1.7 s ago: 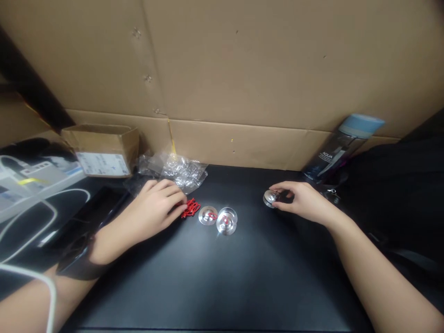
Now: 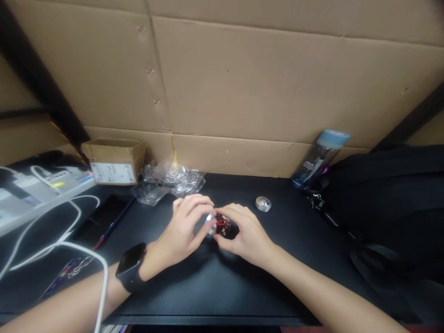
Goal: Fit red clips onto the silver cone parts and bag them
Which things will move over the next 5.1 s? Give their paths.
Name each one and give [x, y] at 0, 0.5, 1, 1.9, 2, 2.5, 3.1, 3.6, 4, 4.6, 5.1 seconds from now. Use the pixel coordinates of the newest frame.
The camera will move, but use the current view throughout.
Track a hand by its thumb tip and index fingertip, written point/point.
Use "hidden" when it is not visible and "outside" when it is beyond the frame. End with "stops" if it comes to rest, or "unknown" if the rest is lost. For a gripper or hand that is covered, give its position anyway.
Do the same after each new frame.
silver cone: [222, 225] [220, 225] [217, 227] [262, 200] [262, 201] hidden hidden hidden hidden hidden hidden
silver cone: [222, 224] [222, 224] [222, 224] [222, 224] [222, 224] [222, 224] [226, 223] [215, 232] [215, 231] [258, 198] [262, 202]
red clip: [221, 222] [221, 222] [223, 226] [189, 211] [189, 212] [194, 212] hidden hidden hidden hidden hidden
red clip: [221, 223] [221, 223] [221, 223] [221, 223] [221, 223] [221, 223] [220, 226] [218, 229] [219, 229] [186, 204] [184, 206]
left hand: [209, 217]/[213, 216] [216, 226]/[218, 226] [211, 228]/[214, 227] [188, 211]/[187, 213] [188, 212]/[187, 214] [191, 215]/[191, 214] [205, 228]/[207, 230] [218, 235]/[218, 235] [212, 230]/[211, 236] [186, 208]/[183, 207] [184, 209]/[181, 209]
right hand: [218, 234]/[213, 216] [220, 237]/[214, 216] [220, 238]/[213, 215] [264, 204]/[263, 196] [263, 205]/[262, 198] [241, 221]/[236, 203] [227, 223]/[227, 225] [219, 235]/[221, 234] [216, 244]/[211, 221] [258, 206]/[255, 193] [264, 208]/[260, 198]

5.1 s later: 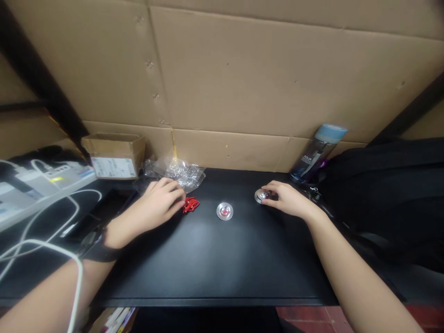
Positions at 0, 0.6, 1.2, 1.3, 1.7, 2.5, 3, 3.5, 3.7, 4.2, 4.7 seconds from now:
silver cone: [225, 211] [225, 211] [225, 212] [224, 212] [219, 215] [215, 219] [215, 219] [235, 203] [252, 191] [263, 195] [262, 196]
red clip: [225, 212] [225, 212] [227, 210] [227, 209] [222, 212] [220, 218] [220, 216] [192, 191] [185, 197] hidden hidden
left hand: [185, 202]/[182, 202] [184, 201]/[184, 200] [208, 221]/[214, 219] [213, 225]/[220, 221] [216, 220]/[220, 218] [214, 220]/[213, 223] [213, 218]/[212, 222] [187, 195]/[186, 195] [184, 197]/[182, 198] [185, 200]/[181, 203] [184, 199]/[181, 202]
right hand: [263, 200]/[259, 191] [262, 201]/[259, 193] [227, 214]/[219, 205] [227, 212]/[220, 207] [222, 217]/[216, 209] [220, 228]/[213, 213] [216, 231]/[211, 211] [234, 214]/[230, 193] [252, 199]/[248, 182] [265, 202]/[260, 189] [262, 203]/[257, 191]

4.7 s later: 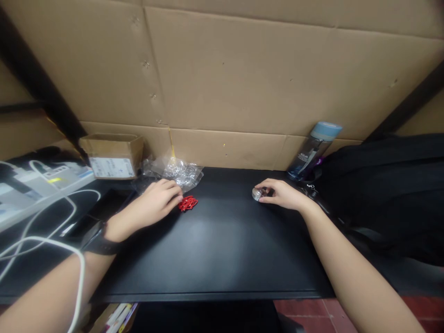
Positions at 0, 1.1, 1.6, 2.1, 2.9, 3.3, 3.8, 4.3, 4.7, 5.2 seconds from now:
stack of silver cones: [258, 194] [258, 193] [257, 193] [256, 195] [226, 207] [220, 207] [215, 192] [233, 203] [232, 210] [235, 204]
left hand: [183, 197]/[179, 200] [184, 199]/[183, 200] [186, 201]/[185, 202] [186, 201]/[185, 203] [236, 200]/[235, 199] [227, 195]/[229, 194] [227, 197]/[227, 184] [231, 210]/[244, 191] [235, 218]/[243, 190] [226, 210]/[237, 212]
right hand: [259, 200]/[255, 189] [262, 201]/[250, 190] [264, 201]/[252, 195] [261, 205]/[253, 195] [237, 217]/[226, 206] [229, 199]/[222, 187] [228, 196]/[220, 197] [236, 199]/[232, 198] [232, 200]/[231, 200] [236, 199]/[236, 196]

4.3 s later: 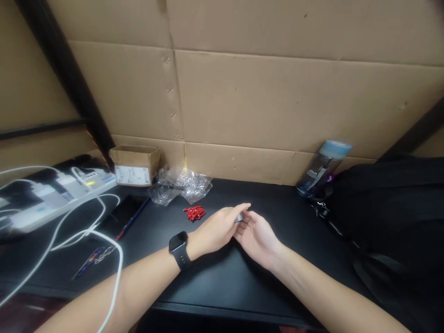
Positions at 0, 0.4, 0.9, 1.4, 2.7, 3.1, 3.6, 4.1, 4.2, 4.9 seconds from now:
stack of silver cones: [240, 216] [239, 224] [243, 218] [272, 195] [264, 194] [262, 196] stops
left hand: [238, 223]/[251, 205] [242, 231]/[250, 204] [233, 222]/[244, 225] [243, 262]/[249, 270] [245, 271]/[250, 279] [246, 272]/[251, 279] [245, 271]/[251, 279] [245, 274]/[250, 281] [245, 273]/[250, 281] [247, 270]/[254, 278]
right hand: [243, 212]/[239, 211] [239, 214]/[238, 213] [243, 213]/[243, 210] [267, 196]/[268, 188] [266, 198]/[258, 188] [265, 201]/[256, 193] [264, 203]/[255, 193] [268, 202]/[261, 197] stops

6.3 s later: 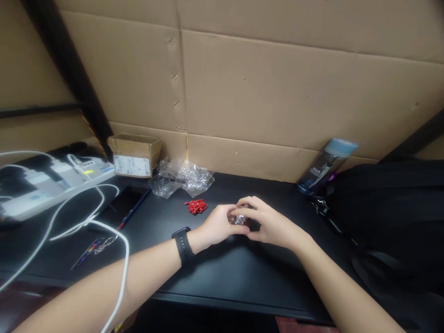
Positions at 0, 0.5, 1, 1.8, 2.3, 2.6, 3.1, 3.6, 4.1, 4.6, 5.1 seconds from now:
stack of silver cones: [239, 219] [241, 221] [257, 214] [270, 185] [267, 190] stops
left hand: [251, 232]/[249, 214] [249, 235]/[242, 202] [239, 221]/[243, 202] [241, 228]/[251, 222] [241, 229]/[252, 224] [242, 231]/[252, 226] [240, 232]/[244, 218] [242, 237]/[240, 206] [243, 245]/[240, 206] [245, 244]/[242, 208] [245, 242]/[241, 210]
right hand: [249, 229]/[231, 216] [248, 229]/[230, 216] [261, 220]/[247, 212] [274, 194]/[263, 186] [273, 201]/[257, 185] [273, 201]/[258, 187] [252, 215]/[244, 201] [247, 231]/[243, 205] unknown

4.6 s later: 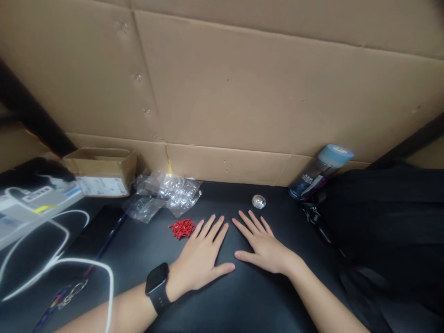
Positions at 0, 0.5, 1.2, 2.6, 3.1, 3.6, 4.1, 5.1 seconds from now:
silver cone: hidden hidden [258, 200] [258, 200] [257, 201] [243, 210] [222, 223] [223, 230]
red clip: hidden hidden hidden [189, 221] [193, 212] [205, 218] [216, 223] [217, 231]
left hand: [235, 268]/[231, 225] [234, 266]/[230, 226] [234, 260]/[236, 235] [191, 220]/[191, 223] [193, 213]/[194, 212] [209, 221]/[206, 217] [218, 224]/[218, 222] [220, 230]/[217, 229]
right hand: [237, 257]/[234, 220] [252, 220]/[248, 205] [260, 205]/[259, 194] [260, 205]/[259, 196] [260, 204]/[258, 197] [249, 210]/[245, 201] [229, 223]/[224, 211] [224, 243]/[227, 220]

